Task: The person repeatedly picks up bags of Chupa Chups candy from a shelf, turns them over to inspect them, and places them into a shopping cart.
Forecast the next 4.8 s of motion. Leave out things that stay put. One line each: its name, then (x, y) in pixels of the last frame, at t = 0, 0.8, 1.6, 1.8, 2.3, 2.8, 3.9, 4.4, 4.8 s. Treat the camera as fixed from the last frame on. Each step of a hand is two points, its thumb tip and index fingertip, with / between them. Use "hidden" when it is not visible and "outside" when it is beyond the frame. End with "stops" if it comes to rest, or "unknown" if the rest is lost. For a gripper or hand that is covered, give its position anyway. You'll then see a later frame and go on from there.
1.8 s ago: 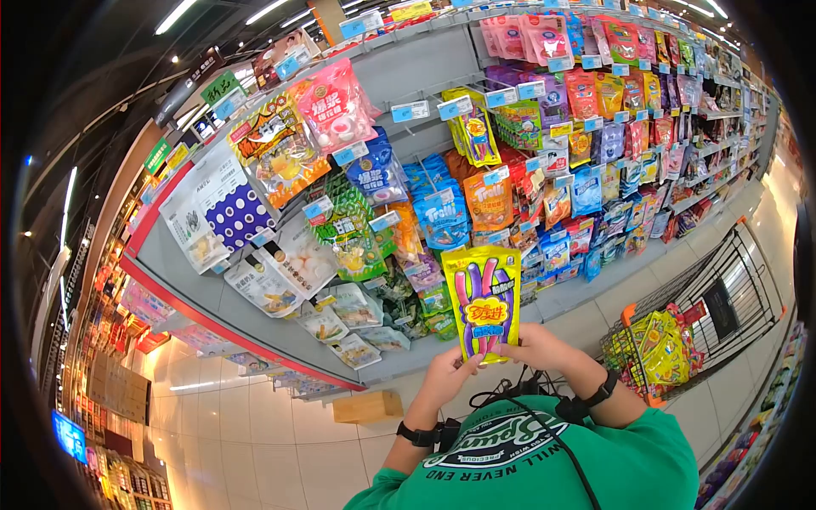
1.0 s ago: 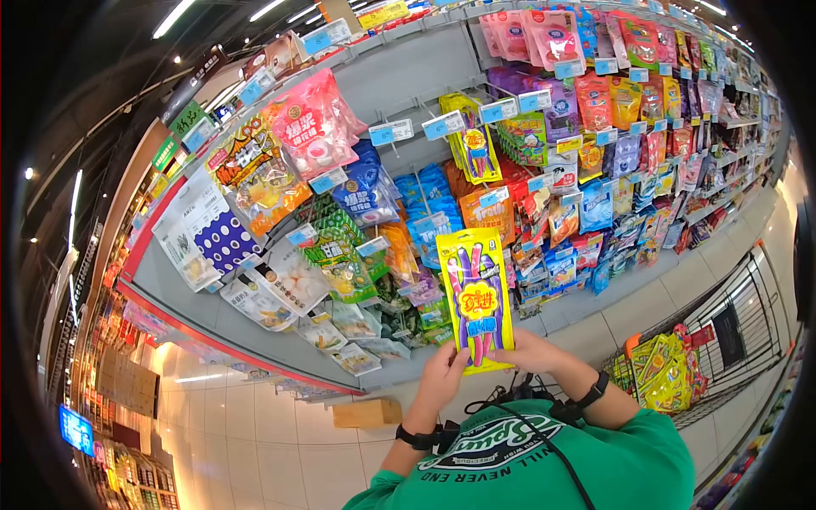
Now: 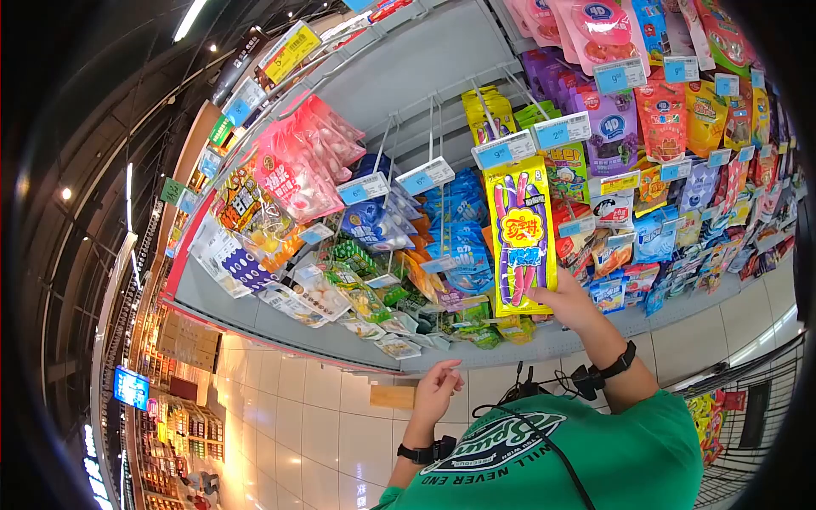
yellow Chupa Chups candy bag: (522, 235) (516, 215) (505, 180) (506, 182) (505, 177) (503, 170) stops
left hand: (455, 373)/(458, 363) (456, 374)/(460, 365) (466, 376)/(469, 368) (471, 373)/(473, 365) (461, 383)/(465, 376) (438, 421)/(444, 412) (515, 443)/(516, 438) (533, 453)/(526, 449) (584, 443)/(582, 436)
right hand: (529, 291)/(522, 272) (528, 261)/(519, 248) (518, 195)/(524, 169) (524, 202)/(532, 164) (515, 219)/(517, 198) (600, 330)/(603, 321) (665, 460)/(661, 463) (664, 453)/(664, 465) (664, 447)/(660, 455)

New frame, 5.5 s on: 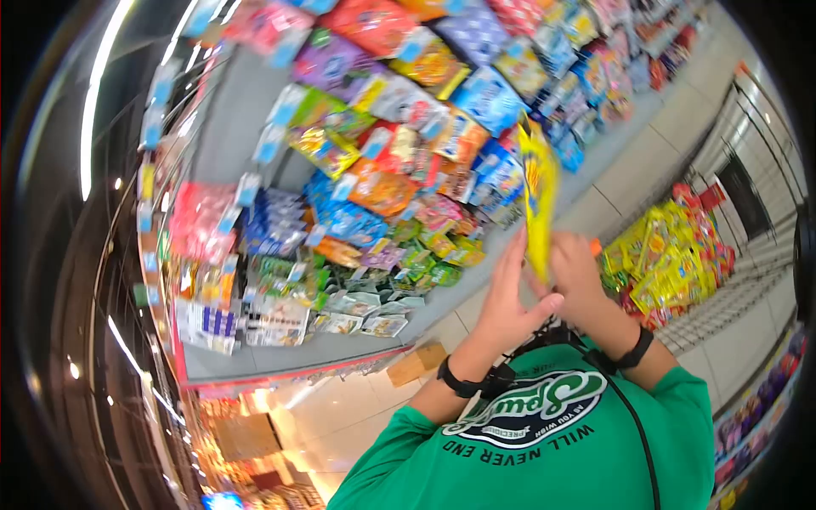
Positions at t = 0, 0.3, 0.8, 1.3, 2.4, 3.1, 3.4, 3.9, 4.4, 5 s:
yellow Chupa Chups candy bag: (538, 200) (385, 297) (347, 360) (346, 361) (343, 326) (339, 186) (338, 178) (339, 181) (336, 180) (323, 169)
left hand: (551, 287)/(529, 241) (393, 329)/(406, 316) (365, 393)/(365, 380) (369, 405)/(368, 386) (356, 380)/(363, 371) (352, 280)/(357, 280) (353, 260)/(357, 259) (354, 251)/(358, 249) (355, 255)/(360, 255) (354, 261)/(358, 261)
right hand: (535, 273)/(538, 248) (426, 361)/(412, 347) (322, 381)/(324, 369) (310, 366)/(312, 357) (351, 379)/(351, 367) (344, 216)/(349, 216) (344, 201)/(347, 202) (347, 206)/(349, 208) (344, 204)/(342, 202) (323, 181)/(323, 180)

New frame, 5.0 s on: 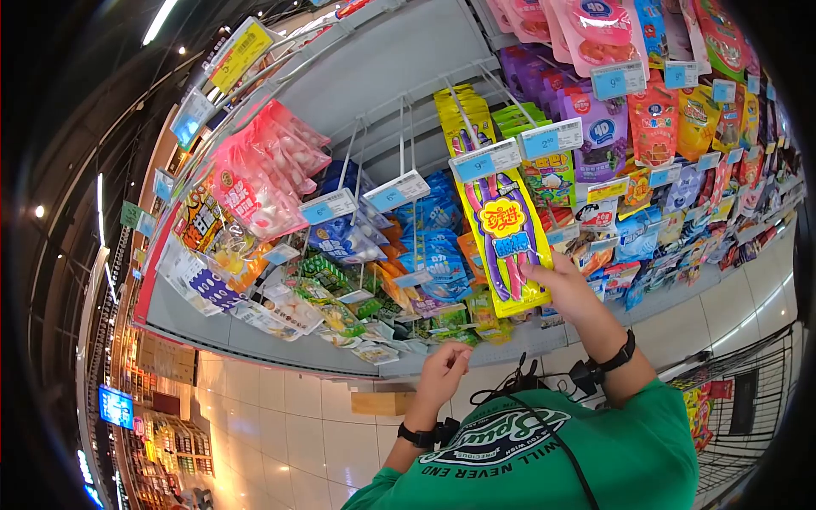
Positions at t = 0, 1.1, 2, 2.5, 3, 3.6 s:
yellow Chupa Chups candy bag: (506, 232) (482, 186) stops
left hand: (467, 353)/(469, 352) (460, 347)/(461, 345) (441, 364)/(444, 361) (440, 386)/(437, 389) (470, 411)/(468, 411) (482, 429)/(473, 432)
right hand: (524, 267)/(511, 256) (491, 217)/(493, 182) (545, 314)/(548, 305) (633, 476)/(629, 476) (642, 456)/(639, 460) (645, 448)/(640, 458)

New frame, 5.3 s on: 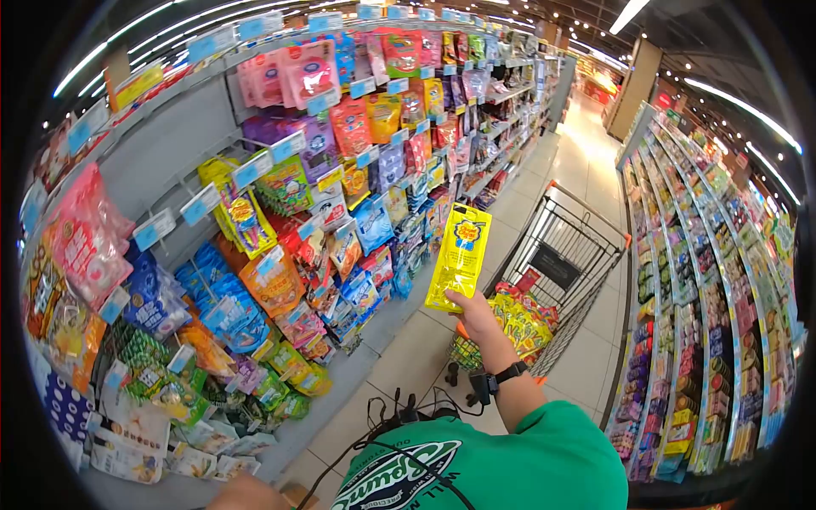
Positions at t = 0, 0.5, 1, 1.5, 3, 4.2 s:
yellow Chupa Chups candy bag: hidden hidden (429, 254) (287, 378) (289, 383) (296, 369)

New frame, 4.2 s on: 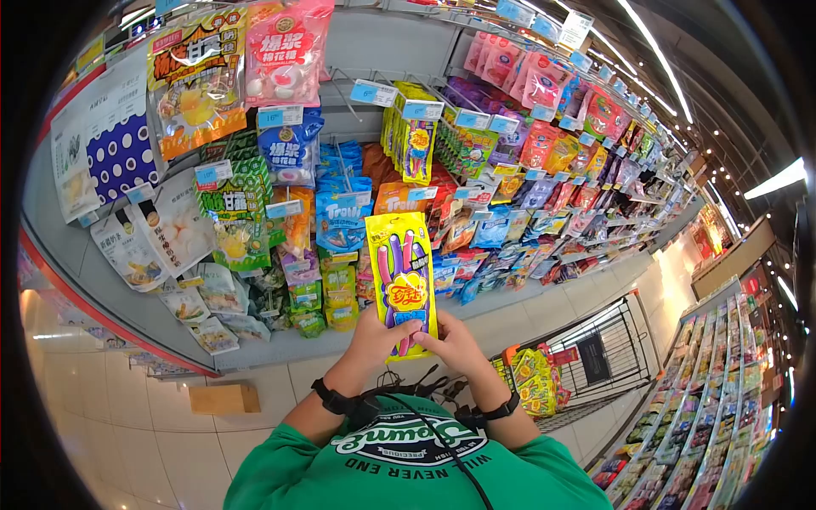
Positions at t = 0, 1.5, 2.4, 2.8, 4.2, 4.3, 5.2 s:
yellow Chupa Chups candy bag: (404, 287) (430, 290) stops
left hand: (416, 322)/(413, 307) (432, 351)/(434, 343) (431, 355)/(429, 350) (434, 364)/(430, 356) (430, 344)/(432, 326) (429, 346)/(431, 324) (433, 342)/(433, 317)
right hand: (415, 336)/(416, 323) (439, 320)/(436, 302) (437, 318)/(436, 305) (441, 323)/(442, 306) (439, 326)/(436, 315) (437, 329)/(435, 318) (434, 329)/(436, 322)

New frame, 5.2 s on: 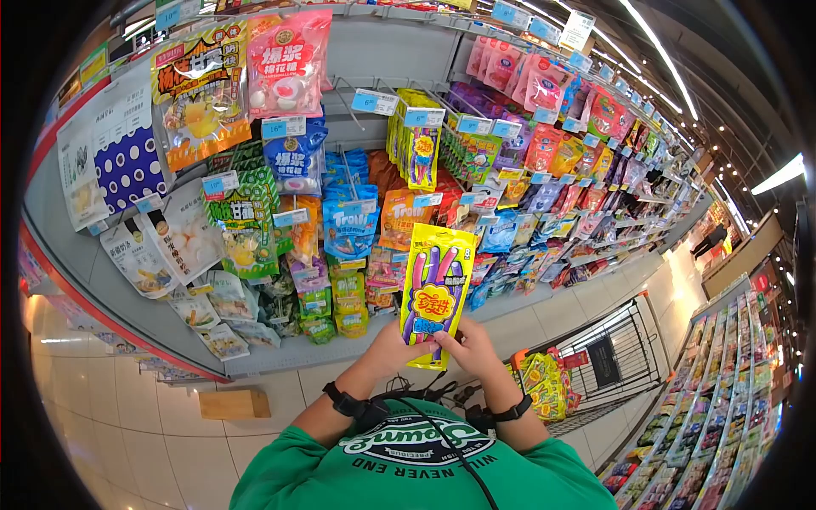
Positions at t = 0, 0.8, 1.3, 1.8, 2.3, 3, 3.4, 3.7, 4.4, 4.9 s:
yellow Chupa Chups candy bag: (436, 298) (435, 294) (403, 288) (407, 292) (416, 304) (410, 314) (407, 319) (406, 324) (406, 323) (416, 319)
left hand: (437, 347)/(437, 322) (437, 342)/(435, 316) (421, 328)/(417, 318) (421, 323)/(416, 316) (427, 331)/(425, 324) (418, 324)/(418, 315) (414, 321)/(411, 308) (413, 322)/(409, 310) (407, 314)/(407, 305) (403, 311)/(407, 302)
right hand: (438, 334)/(440, 328) (431, 332)/(430, 322) (425, 352)/(427, 352) (422, 353)/(427, 351) (424, 351)/(423, 346) (422, 358)/(419, 352) stops

